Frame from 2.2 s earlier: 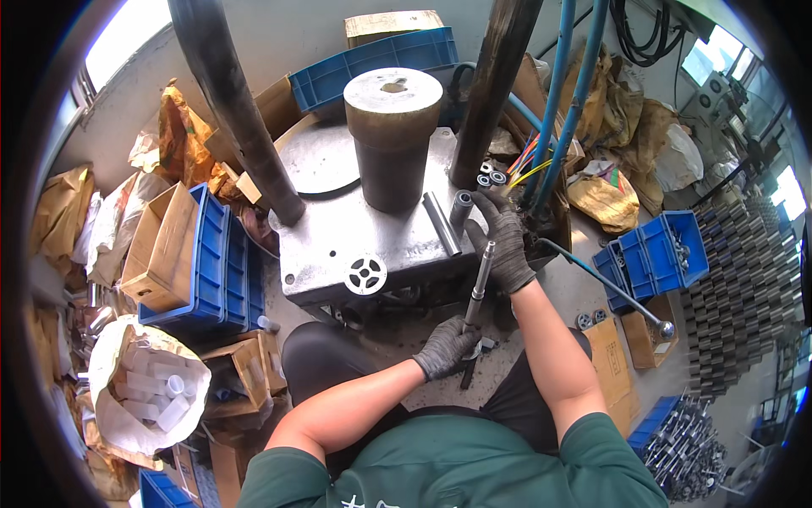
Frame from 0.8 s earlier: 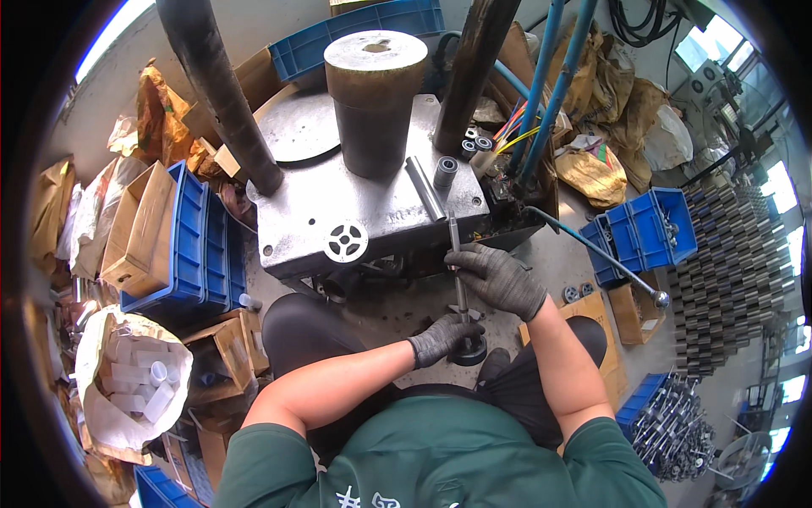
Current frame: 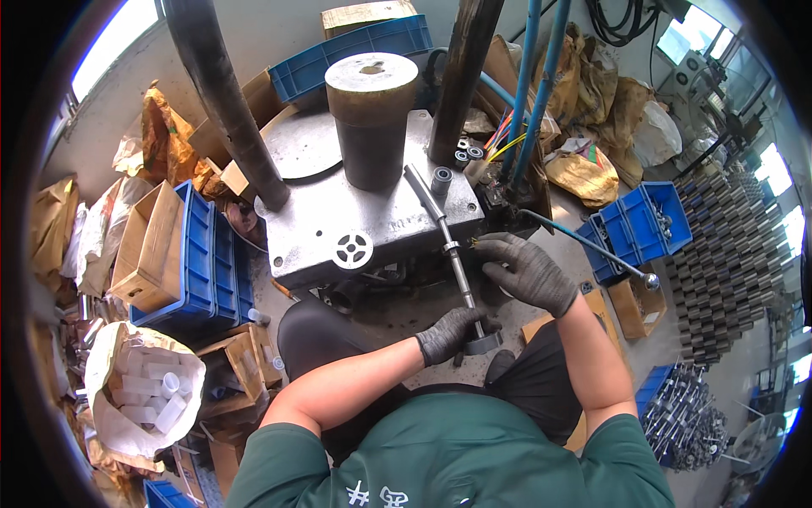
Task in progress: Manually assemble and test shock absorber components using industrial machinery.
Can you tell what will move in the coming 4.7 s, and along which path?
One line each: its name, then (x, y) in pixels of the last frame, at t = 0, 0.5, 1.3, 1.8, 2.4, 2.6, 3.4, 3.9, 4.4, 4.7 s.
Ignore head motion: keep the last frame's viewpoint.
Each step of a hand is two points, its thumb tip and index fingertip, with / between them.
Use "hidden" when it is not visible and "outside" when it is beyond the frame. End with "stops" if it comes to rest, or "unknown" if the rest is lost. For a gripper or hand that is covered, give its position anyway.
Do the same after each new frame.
steel shaft with spoked hub: (463, 286) (442, 267) (341, 52) (351, 4) (363, 6) (360, 4) (365, 10) (366, 18) stops
steel sleeve tube: (424, 193) (421, 180) outside outside outside stops
blue press lever with ball knob: (589, 244) (584, 241) (582, 236) (585, 240) (585, 245) (580, 252) (582, 253) (580, 262) (579, 269) (605, 219)
small ball bearing: (450, 246) (434, 235) (320, 19) outside outside outside outside hidden hidden hidden
left hand: (488, 310)/(498, 320) (463, 294)/(465, 311) (379, 66)/(375, 61) (372, 33)/(369, 39) (380, 32)/(376, 36) (373, 29)/(367, 34) outside outside outside outside
right hand: (490, 268)/(482, 247) (613, 267)/(610, 255) (598, 260)/(598, 249) (596, 261)/(597, 252) (600, 276)/(595, 266) (596, 296)/(591, 287) (596, 292)/(591, 284) (593, 309)/(588, 299) (594, 317)/(585, 304) (642, 175)/(642, 163)

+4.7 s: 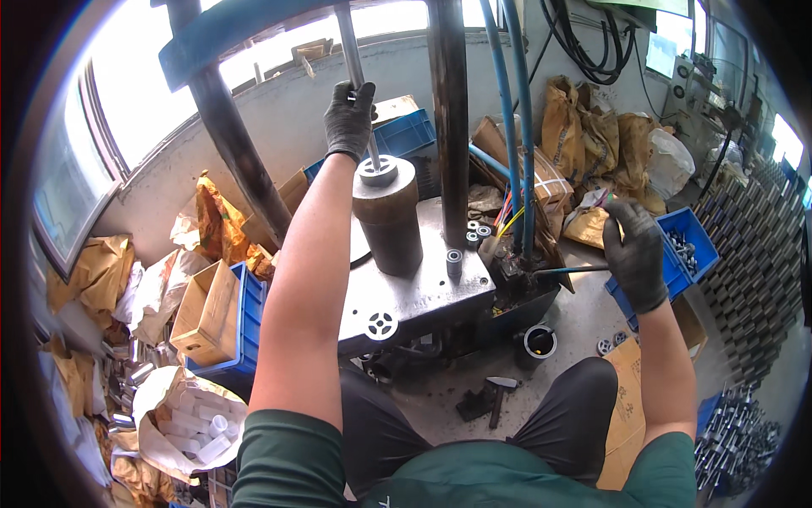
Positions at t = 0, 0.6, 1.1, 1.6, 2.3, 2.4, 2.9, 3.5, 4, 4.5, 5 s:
steel sleeve tube: (349, 46) (350, 54) (351, 49) (353, 70) (358, 85) (357, 86) (357, 89) (360, 97) (364, 102) (361, 105) (355, 104)
blue press lever with ball knob: (586, 269) (574, 316) (580, 306) (576, 315) (579, 314) (578, 314) (580, 314) (584, 312) (584, 308) (582, 305) (583, 286)
small ball bearing: hidden hidden (360, 90) (359, 96) (362, 104) (363, 108) (364, 116) (367, 122) (369, 124) (366, 129) (361, 130)
left hand: (374, 86)/(366, 91) (372, 82)/(361, 88) (353, 85)/(363, 91) (365, 131)/(375, 143) (367, 142)/(376, 141) (365, 144)/(377, 141) (367, 146)/(380, 141) (370, 142)/(381, 146) (373, 141)/(384, 145) (368, 145)/(380, 150) (364, 148)/(375, 149)
right hand: (612, 218)/(609, 207) (590, 379)/(595, 373) (602, 338)/(594, 327) (593, 372)/(596, 369) (597, 366)/(598, 365) (597, 366)/(598, 364) (596, 368)/(599, 365) (602, 371)/(597, 364) (599, 356)/(593, 348) (601, 348)/(592, 341) (609, 269)/(607, 260)

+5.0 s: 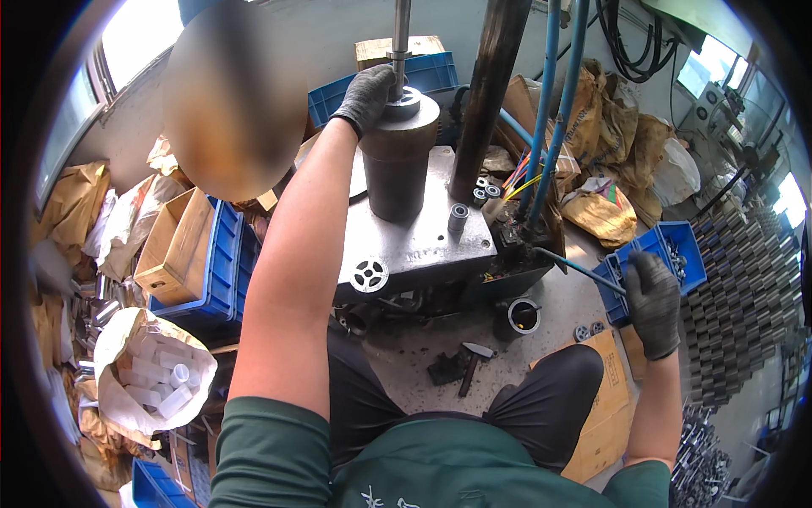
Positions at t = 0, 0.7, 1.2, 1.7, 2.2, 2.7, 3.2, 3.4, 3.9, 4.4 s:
steel shaft with spoked hub: (398, 75) (399, 78) (373, 80) (425, 75) (425, 75) (425, 75) (425, 75) (406, 74) (395, 71) (405, 53)
steel sleeve tube: (401, 25) (402, 17) (378, 9) (434, 8) (434, 8) (434, 8) (434, 8) (412, 7) outside outside
blue press lever with ball knob: (590, 274) (592, 215) (579, 207) (568, 205) (580, 230) (591, 285) stops
small ball bearing: (398, 55) (400, 56) (374, 56) (432, 54) (432, 54) (432, 54) (432, 54) (411, 53) (393, 44) (384, 12)
small ball bearing: (459, 210) (459, 210) (459, 210) (459, 210) (457, 205) (514, 275) (485, 296) (481, 301) (479, 207) hidden
left hand: (393, 77)/(404, 81) (383, 51)/(396, 68) (355, 53)/(371, 62) (431, 156)/(434, 137) (447, 217)/(448, 208) (487, 271)/(484, 266) (428, 157)/(425, 143) (390, 44)/(379, 47) (393, 39)/(394, 59) (366, 8)/(389, 34)
right hand: (633, 267)/(632, 257) (613, 126)/(620, 140) (599, 126)/(606, 139) (606, 136)/(601, 136) (630, 175)/(628, 168) (518, 306)/(531, 278) (474, 308)/(478, 298) (472, 312)/(477, 302) (451, 204)/(455, 192) (453, 164)/(450, 148)

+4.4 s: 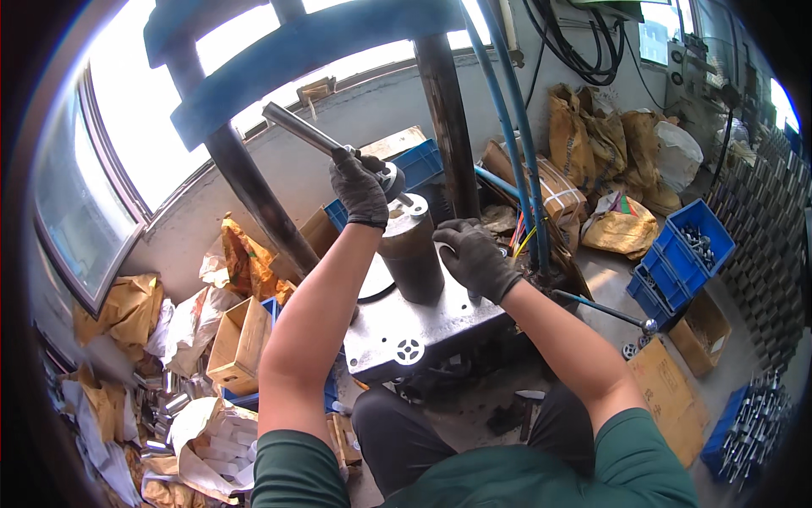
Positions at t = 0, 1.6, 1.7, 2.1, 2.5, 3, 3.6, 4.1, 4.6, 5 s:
steel shaft with spoked hub: (374, 177) (398, 169) stops
steel sleeve tube: (302, 130) (362, 87) stops
blue press lever with ball knob: (601, 307) (591, 305) (591, 305) (597, 313) (592, 329) (595, 322) (596, 322) (589, 262) (595, 330) (595, 322)
small ball bearing: (345, 154) (378, 124) (380, 125) (382, 125) (379, 123) (378, 126) (381, 127) stops
left hand: (334, 147)/(362, 157) (375, 114)/(391, 133) (376, 115)/(392, 133) (380, 114)/(392, 133) (376, 114)/(391, 133) (375, 114)/(389, 134) (376, 116)/(392, 138) stops
right hand: (444, 249)/(438, 236) (614, 314)/(607, 300) (612, 323)/(605, 311) (616, 345)/(610, 334) (613, 389)/(618, 385) (618, 365)/(611, 356) (618, 362)/(612, 352) (593, 197)/(591, 183) (613, 386)/(613, 380) (617, 365)/(612, 356)

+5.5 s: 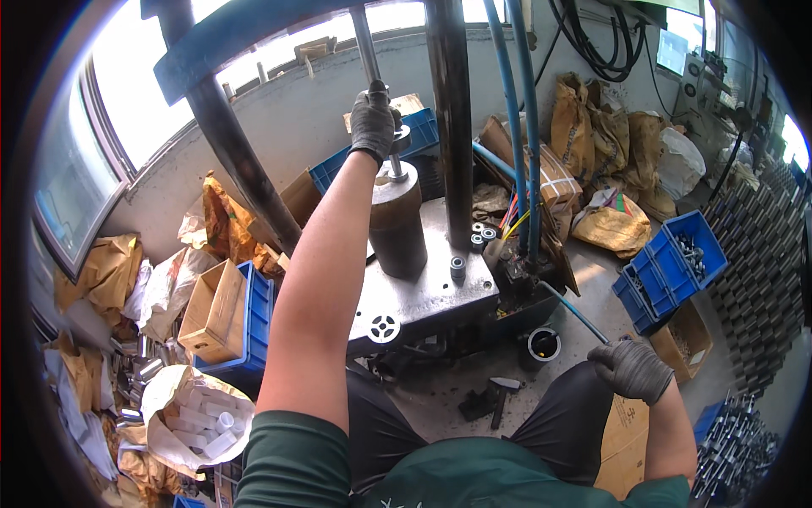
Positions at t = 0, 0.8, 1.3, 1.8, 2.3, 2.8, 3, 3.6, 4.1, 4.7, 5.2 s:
steel shaft with spoked hub: (391, 136) (391, 138) (417, 189) (481, 331) (499, 372) (484, 364) (551, 381) outside hidden hidden hidden
steel sleeve tube: (365, 44) (367, 48) (328, 119) (451, 272) (451, 273) (441, 274) stops
blue press lever with ball knob: (582, 319) (583, 258) (576, 247) (575, 285) (591, 301) stops
small ball bearing: (377, 88) (379, 88) (380, 158) (461, 297) (481, 332) (480, 351) (557, 344) hidden hidden hidden hidden
small ball bearing: (398, 175) (398, 175) (450, 218) (509, 373) (517, 413) (528, 419) (534, 422) outside hidden hidden hidden
left hand: (376, 79)/(387, 100) (377, 78)/(386, 98) (367, 153)/(399, 166) (449, 279)/(465, 297) (474, 312)/(487, 333) (480, 343)/(492, 340) (475, 335)/(478, 334) (471, 375)/(471, 373) (461, 352)/(466, 346) (326, 504)/(327, 504) outside
right hand: (600, 369)/(594, 359) (601, 194)/(601, 188) (589, 171)/(592, 174) (618, 251)/(621, 248) (609, 315)/(634, 296) (508, 363)/(492, 367) (570, 380)/(551, 375) outside (656, 474)/(655, 466) (473, 269)/(467, 245) (482, 246)/(477, 237)

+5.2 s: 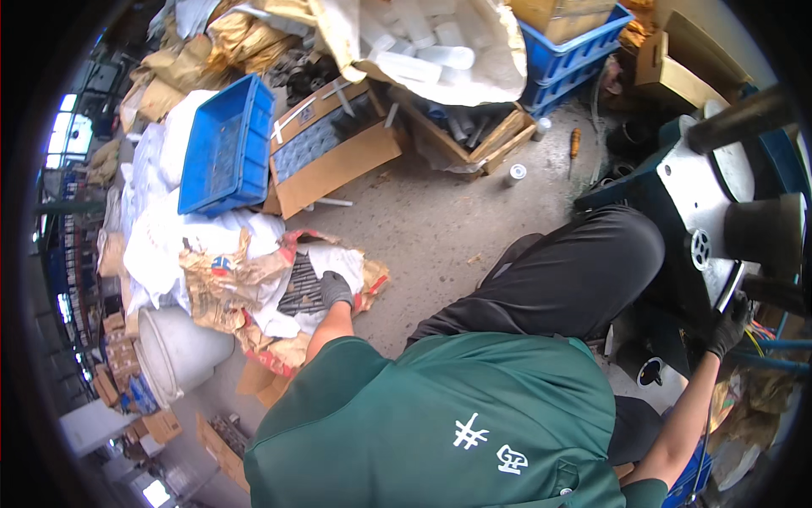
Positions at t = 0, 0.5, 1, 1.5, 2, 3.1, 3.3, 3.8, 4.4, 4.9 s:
small ball bearing: hidden hidden hidden (703, 345) (694, 358) (727, 358) (720, 335) (762, 273) (761, 248) (723, 391)
plain steel shaft: hidden hidden hidden (379, 173) (721, 331) (690, 339) (715, 335) (758, 274) (753, 252) (701, 390)
silver spoked wheel: (700, 249) (700, 249) (700, 249) (700, 249) (700, 249) (700, 249) (700, 249) (693, 250) (689, 247) (690, 325)
left hand: (336, 273)/(335, 278) (311, 296)/(309, 300) (309, 290)/(306, 281) (375, 136)/(377, 146) (734, 330)/(733, 314) (662, 334)/(676, 327) (678, 312)/(698, 309) (685, 272)/(707, 224) (683, 269)/(704, 225) (684, 326)/(705, 322)
right hand: (731, 299)/(737, 291) (741, 305)/(746, 300) (701, 357)/(709, 346) (694, 345)/(697, 335) (695, 357)/(694, 351) (724, 366)/(734, 353) (730, 335)/(720, 310) (776, 262)/(764, 257) (762, 238)/(745, 239) (721, 385)/(725, 371)

